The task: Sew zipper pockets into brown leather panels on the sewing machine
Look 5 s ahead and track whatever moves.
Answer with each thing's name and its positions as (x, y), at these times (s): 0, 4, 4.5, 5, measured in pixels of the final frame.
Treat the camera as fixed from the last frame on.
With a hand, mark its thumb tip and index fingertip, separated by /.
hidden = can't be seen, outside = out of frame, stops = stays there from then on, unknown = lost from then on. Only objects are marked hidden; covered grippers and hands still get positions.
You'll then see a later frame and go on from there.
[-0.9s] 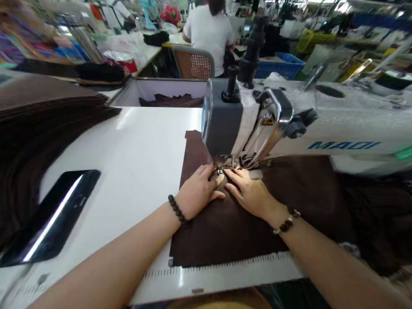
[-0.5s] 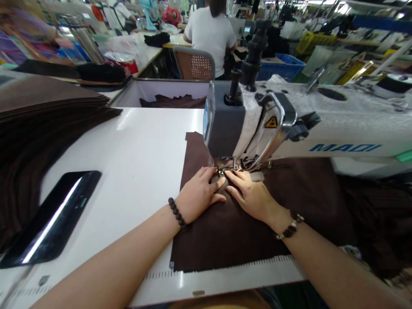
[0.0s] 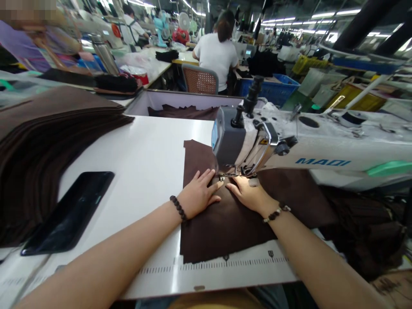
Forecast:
right hand: (229, 185)/(229, 180) outside outside outside/(281, 280)

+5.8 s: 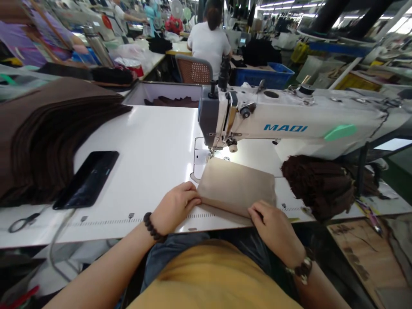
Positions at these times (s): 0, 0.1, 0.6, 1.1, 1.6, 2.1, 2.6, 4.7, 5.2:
beige pocket lining: (236, 189) (235, 188) (239, 201) (238, 203) (236, 192) (233, 190) (232, 192) hidden (239, 187)
brown zipper with brass pull: hidden hidden hidden hidden hidden hidden hidden (319, 167) (219, 184)
left hand: (198, 198)/(199, 203) (198, 198)/(197, 203) (200, 198)/(211, 190) (206, 185)/(214, 177) (210, 170)/(210, 161) (213, 221)/(219, 213) (209, 245)/(214, 241) unknown
right hand: (251, 209)/(252, 219) (250, 209)/(252, 218) (238, 224)/(233, 213) (216, 208)/(211, 190) (216, 185)/(211, 169) (215, 181)/(210, 168) (214, 192)/(206, 178) (310, 183)/(301, 167) (221, 213)/(210, 202)

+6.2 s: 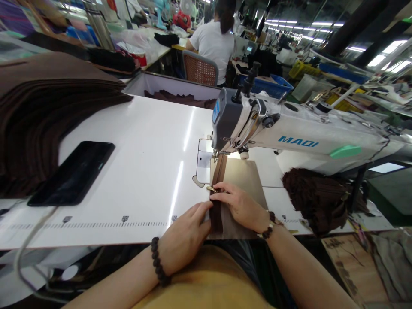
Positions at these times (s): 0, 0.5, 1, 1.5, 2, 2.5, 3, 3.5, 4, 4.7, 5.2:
beige pocket lining: (241, 191) (240, 197) (243, 204) (245, 209) (244, 210) (245, 203) (244, 201) (243, 199) (245, 199) (246, 197) (238, 183)
brown zipper with brass pull: (217, 192) (216, 194) (219, 201) (220, 209) (220, 210) (221, 201) (221, 199) (222, 196) (221, 198) (222, 201) (219, 196)
left hand: (209, 225)/(212, 224) (211, 228)/(209, 233) (215, 237)/(216, 239) (215, 252)/(217, 256) (213, 178)/(216, 174) (215, 179)/(217, 167) (215, 177)/(217, 166) (225, 238)/(228, 235) (226, 241)/(228, 240) (204, 226)/(205, 221) outside
right hand: (223, 199)/(210, 199) (223, 188)/(220, 190) (221, 188)/(217, 174) (221, 195)/(215, 180) (220, 195)/(215, 179) (221, 187)/(217, 172) (221, 185)/(217, 169) (222, 185)/(218, 171) (222, 184)/(217, 168) (221, 187)/(216, 171) (219, 191)/(217, 173)

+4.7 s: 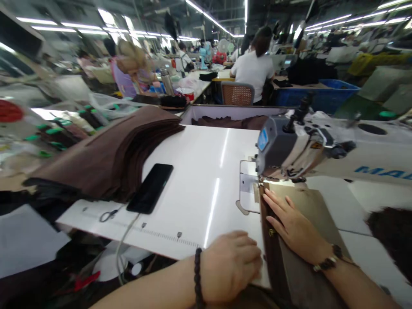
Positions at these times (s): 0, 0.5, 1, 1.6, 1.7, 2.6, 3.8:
beige pocket lining: (306, 236) (290, 214) (293, 210) (297, 221) (296, 221) (290, 209) (303, 242)
brown zipper with brass pull: (272, 233) (267, 226) (266, 219) (266, 225) (267, 226) (265, 215) (269, 230)
brown leather panel with slit: (119, 137) (109, 134) (113, 138) (121, 144) (128, 150) (144, 169) (209, 190)
left hand: (255, 263)/(254, 256) (113, 156)/(107, 155) unknown

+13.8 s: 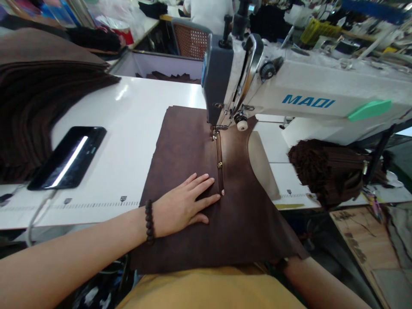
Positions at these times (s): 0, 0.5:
left hand: (209, 219)/(219, 196) (218, 220)/(224, 199)

